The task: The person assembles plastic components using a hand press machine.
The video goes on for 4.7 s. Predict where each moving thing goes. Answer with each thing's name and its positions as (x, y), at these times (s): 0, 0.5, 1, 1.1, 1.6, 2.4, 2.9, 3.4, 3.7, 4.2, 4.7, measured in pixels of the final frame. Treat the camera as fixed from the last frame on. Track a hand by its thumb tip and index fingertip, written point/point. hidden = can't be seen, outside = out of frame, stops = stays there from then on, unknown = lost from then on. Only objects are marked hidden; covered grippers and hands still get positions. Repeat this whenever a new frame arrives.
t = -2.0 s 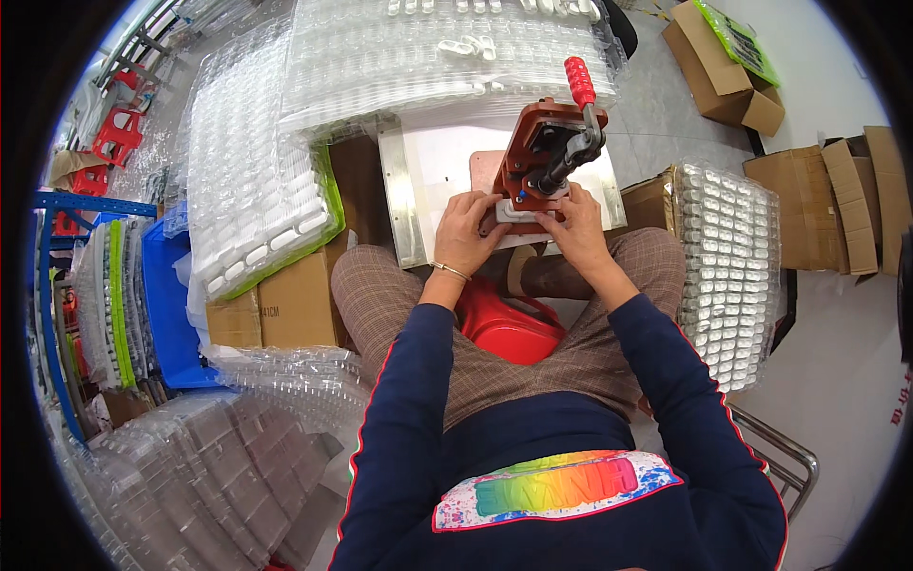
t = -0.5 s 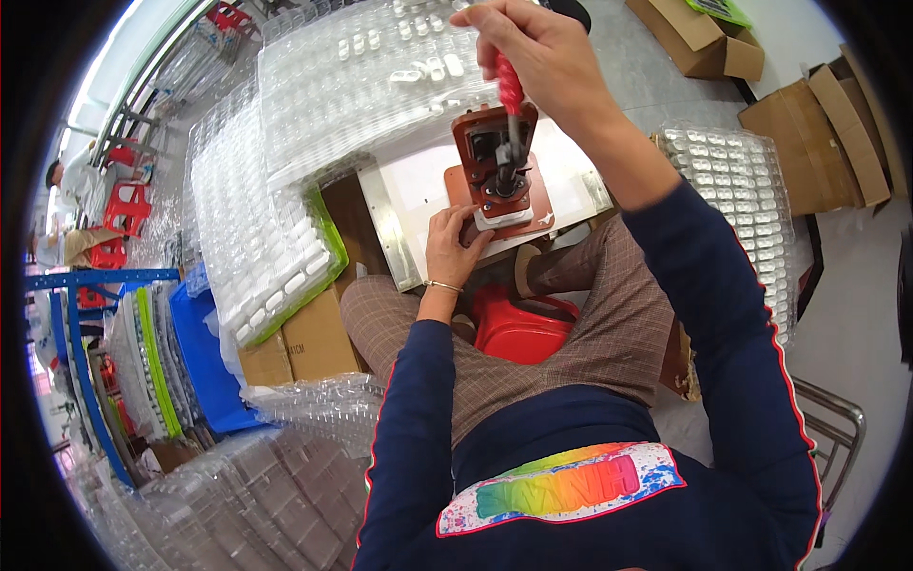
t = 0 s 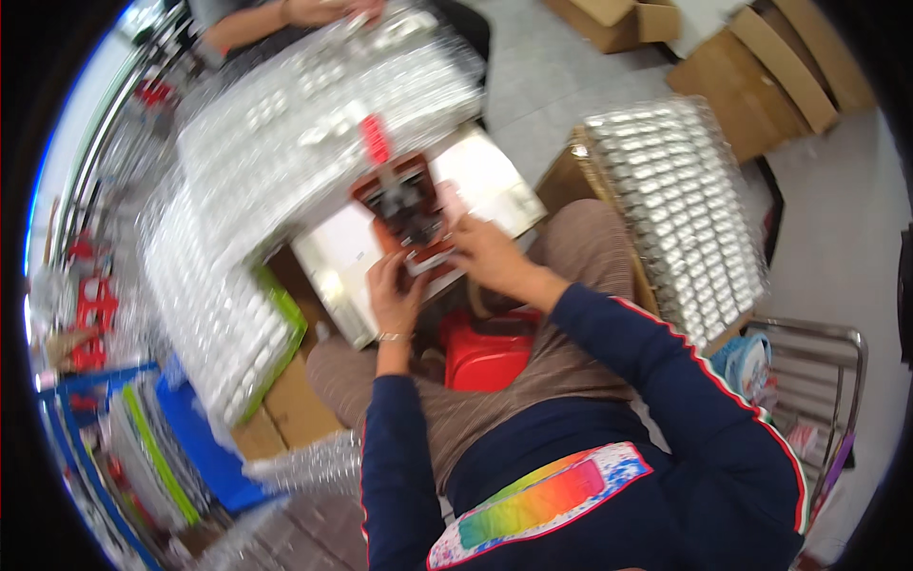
press lever with red handle: (375, 140) (375, 140) (375, 140) (375, 140) (375, 140) (375, 140) (375, 140) (375, 140) (377, 145) (434, 264) (372, 134)
white oblong plastic part: (432, 260) (660, 154) hidden hidden hidden hidden hidden hidden hidden hidden hidden
white oblong plastic part: hidden hidden hidden hidden (285, 143) (290, 140) (382, 274) (435, 252) stops
left hand: (423, 276)/(403, 256) (409, 282)/(389, 265) (404, 296)/(385, 280) (420, 288)/(403, 274) (416, 290)/(397, 266) (295, 149)/(287, 141) (380, 291)/(372, 279) (427, 269)/(412, 256) (427, 274)/(402, 255) (419, 275)/(406, 256) (413, 280)/(401, 259)
right hand: (453, 259)/(452, 245) (661, 163)/(662, 161) (709, 170)/(706, 166) (721, 176)/(716, 168) (475, 95)/(467, 83) (328, 142)/(325, 132) (363, 120)/(360, 109) (431, 102)/(420, 91) (309, 107)/(303, 127) (412, 315)/(389, 318) (370, 96)/(364, 107)

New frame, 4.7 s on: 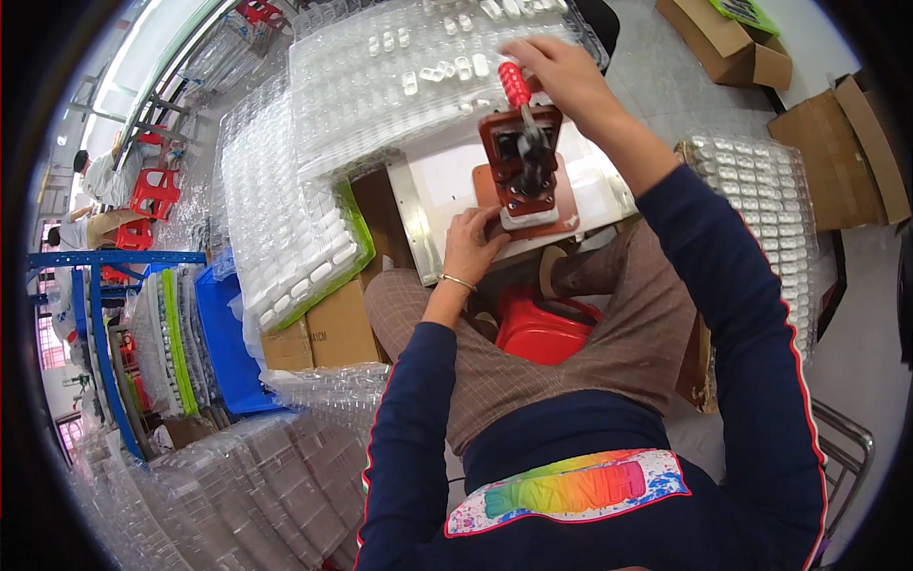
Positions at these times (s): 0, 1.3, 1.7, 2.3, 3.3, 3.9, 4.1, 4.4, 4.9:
white oblong plastic part: (528, 216) (642, 173) (787, 239) hidden hidden hidden hidden hidden hidden
white oblong plastic part: (409, 83) (389, 95) (381, 96) (390, 132) hidden hidden hidden hidden hidden
left hand: (503, 237)/(497, 213) (383, 97)/(371, 97) (377, 94)/(366, 103) (368, 143)/(368, 127) (444, 271)/(440, 266) (443, 243)/(442, 237) (436, 236)/(438, 231) (424, 191)/(426, 185) (457, 92)/(444, 77)
right hand: (519, 51)/(508, 60) (655, 191)/(656, 189) (786, 247)/(788, 247) (794, 222)/(793, 215) (544, 285)/(553, 253) (581, 271)/(570, 265) (571, 271)/(561, 267) (596, 221)/(586, 222) (502, 71)/(504, 62)

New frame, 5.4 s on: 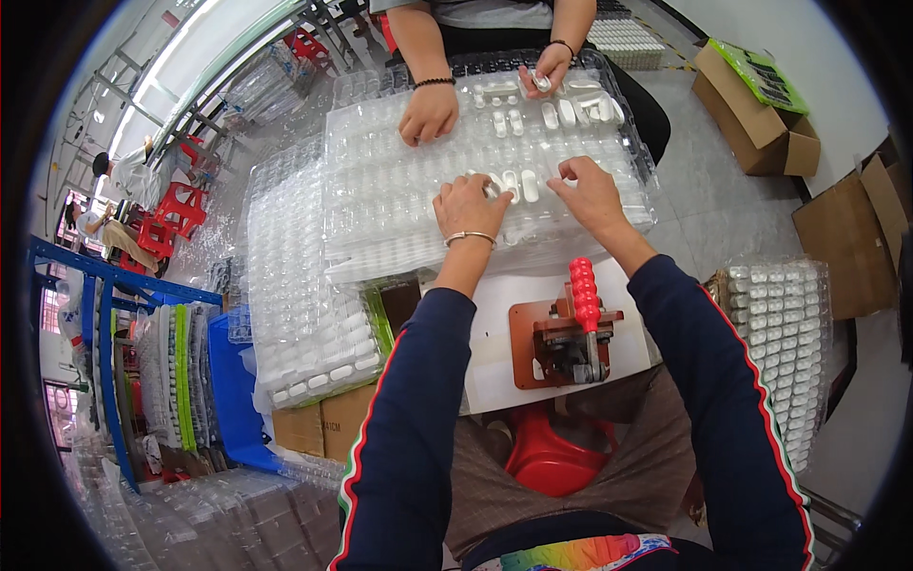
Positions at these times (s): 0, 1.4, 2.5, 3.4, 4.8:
press lever with red handle: (585, 294) (585, 294) (585, 294) (585, 294) (612, 297)
white oblong plastic part: (511, 186) (511, 186) (511, 186) (467, 277) (556, 358)
white oblong plastic part: (482, 183) (485, 345) stops
white oblong plastic part: (495, 184) (490, 185) (485, 329) (477, 325) (477, 325)
white oblong plastic part: (566, 181) hidden hidden (615, 320) (615, 320)
white oblong plastic part: (529, 186) (524, 180) (623, 260) hidden (597, 282)
left hand: (509, 197)/(486, 182) (500, 194)/(486, 179) (486, 311)/(489, 293) (479, 286)/(463, 263) (540, 381)/(524, 352)
right hand: (554, 185)/(564, 177) (518, 196)/(523, 173) (604, 249)/(601, 235) (633, 320)/(628, 306) (582, 260)/(541, 252)

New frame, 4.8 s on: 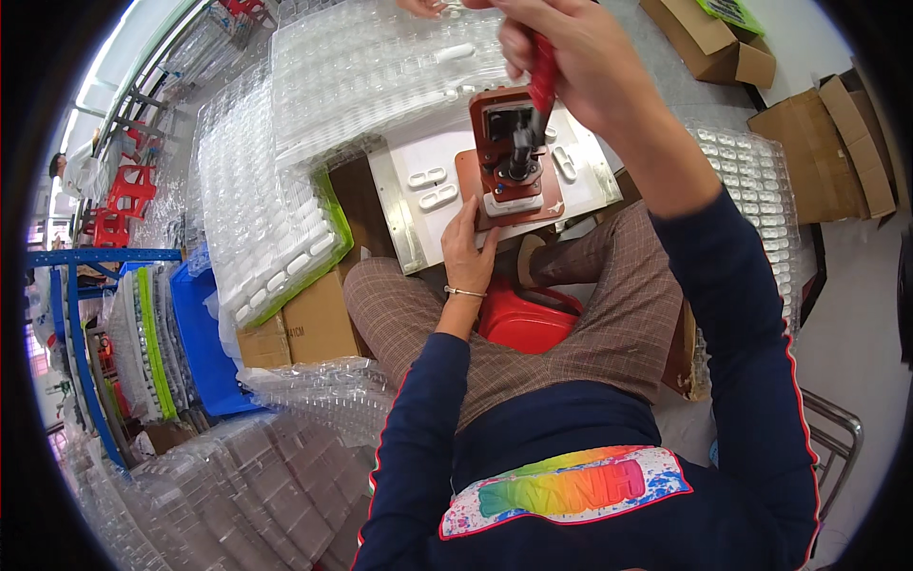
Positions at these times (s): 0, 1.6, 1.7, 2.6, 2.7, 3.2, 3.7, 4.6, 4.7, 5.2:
press lever with red handle: (544, 69) (518, 63) (518, 63) (518, 63) (518, 63) (518, 63) (518, 63) (534, 98) (525, 51) (528, 57)
white oblong plastic part: (512, 201) (551, 180) (582, 172) (768, 192) (769, 195) hidden hidden hidden hidden hidden
white oblong plastic part: (438, 196) (458, 222) (477, 218) (489, 211) (488, 211) (511, 208) stops
left hand: (499, 229)/(479, 198) (461, 233)/(455, 213) (474, 230)/(468, 210) (473, 223)/(466, 215) (473, 224)/(467, 216) (494, 223)/(479, 213) (499, 218)/(479, 193) (495, 219)/(480, 189) (491, 218)/(480, 189) (424, 193)/(414, 178)
right hand: (501, 12)/(471, 27) (566, 192)/(567, 188) (602, 181)/(601, 178) (773, 200)/(774, 201) (770, 195)/(772, 199) (769, 181)/(772, 182) (510, 22)/(480, 30) (499, 51)/(475, 58) (517, 4)/(499, 16) (534, 209)/(538, 201)

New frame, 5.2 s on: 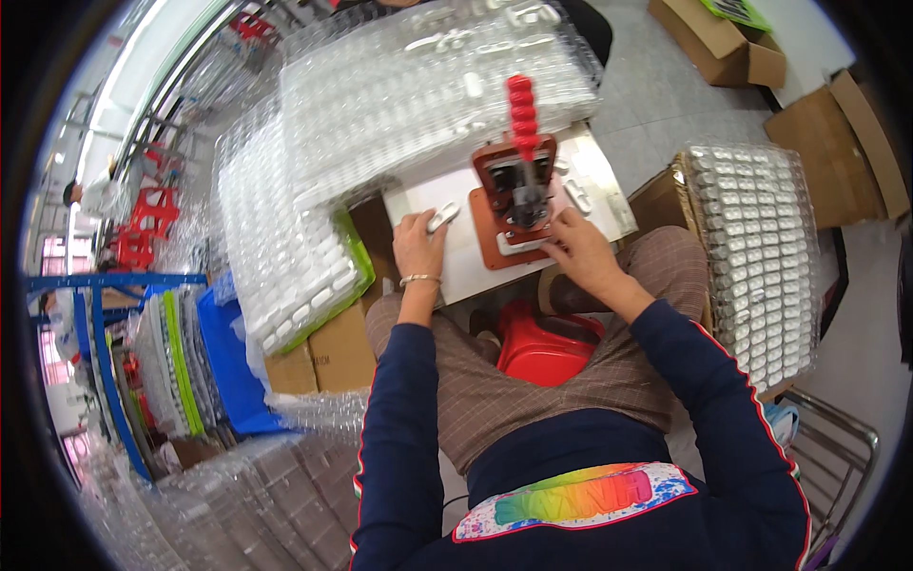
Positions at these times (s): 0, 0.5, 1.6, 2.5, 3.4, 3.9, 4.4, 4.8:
press lever with red handle: (522, 116) (522, 116) (522, 116) (522, 116) (522, 116) (546, 261) stops
white oblong plastic part: (525, 243) (663, 168) (742, 189) (779, 192) hidden hidden hidden hidden
white oblong plastic part: (442, 217) (509, 246) (517, 240) (511, 245) (524, 235) hidden hidden hidden
left hand: (442, 230)/(431, 214) (501, 258)/(496, 241) (508, 253)/(497, 242) (494, 264)/(479, 241) (515, 252)/(496, 230) (522, 254)/(505, 230) (515, 252)/(500, 227) (514, 251)/(501, 227)
right hand: (549, 245)/(552, 236) (680, 184)/(681, 181) (746, 188)/(746, 183) (777, 195)/(776, 189) (500, 75)/(478, 85) (502, 312)/(500, 293) (499, 298)/(516, 285) (493, 287)/(518, 279)

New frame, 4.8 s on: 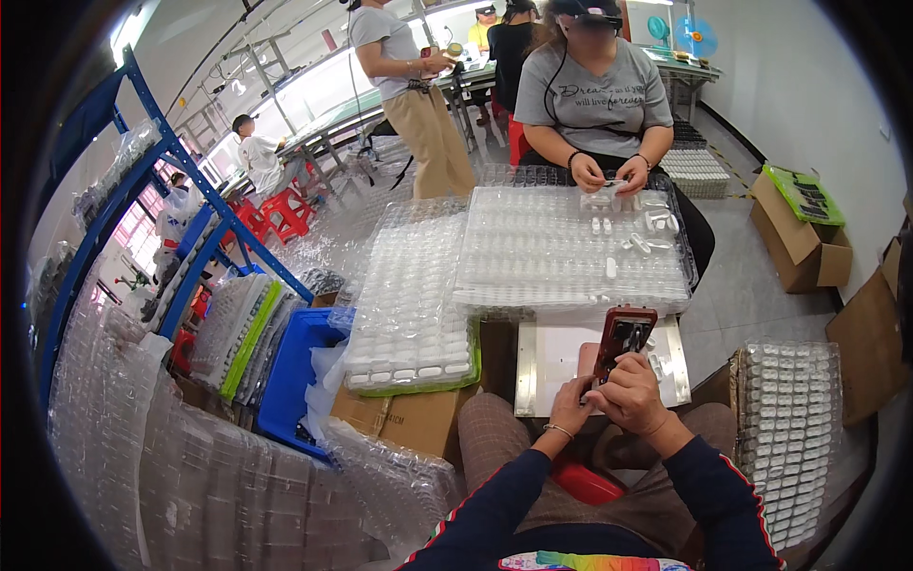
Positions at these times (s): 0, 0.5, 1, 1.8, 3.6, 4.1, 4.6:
press lever with red handle: (626, 388) (643, 297) stops
white oblong plastic part: hidden (612, 390) (616, 392) (596, 436) (593, 463) stops
left hand: (595, 398)/(593, 376) (597, 398)/(596, 377) (605, 400)/(606, 387) (592, 443)/(588, 438) (596, 469)/(591, 461) stops
right hand: (591, 395)/(608, 395) (625, 255)/(616, 285) (668, 304)/(655, 312) (616, 431)/(612, 434) (600, 458)/(602, 454) stops

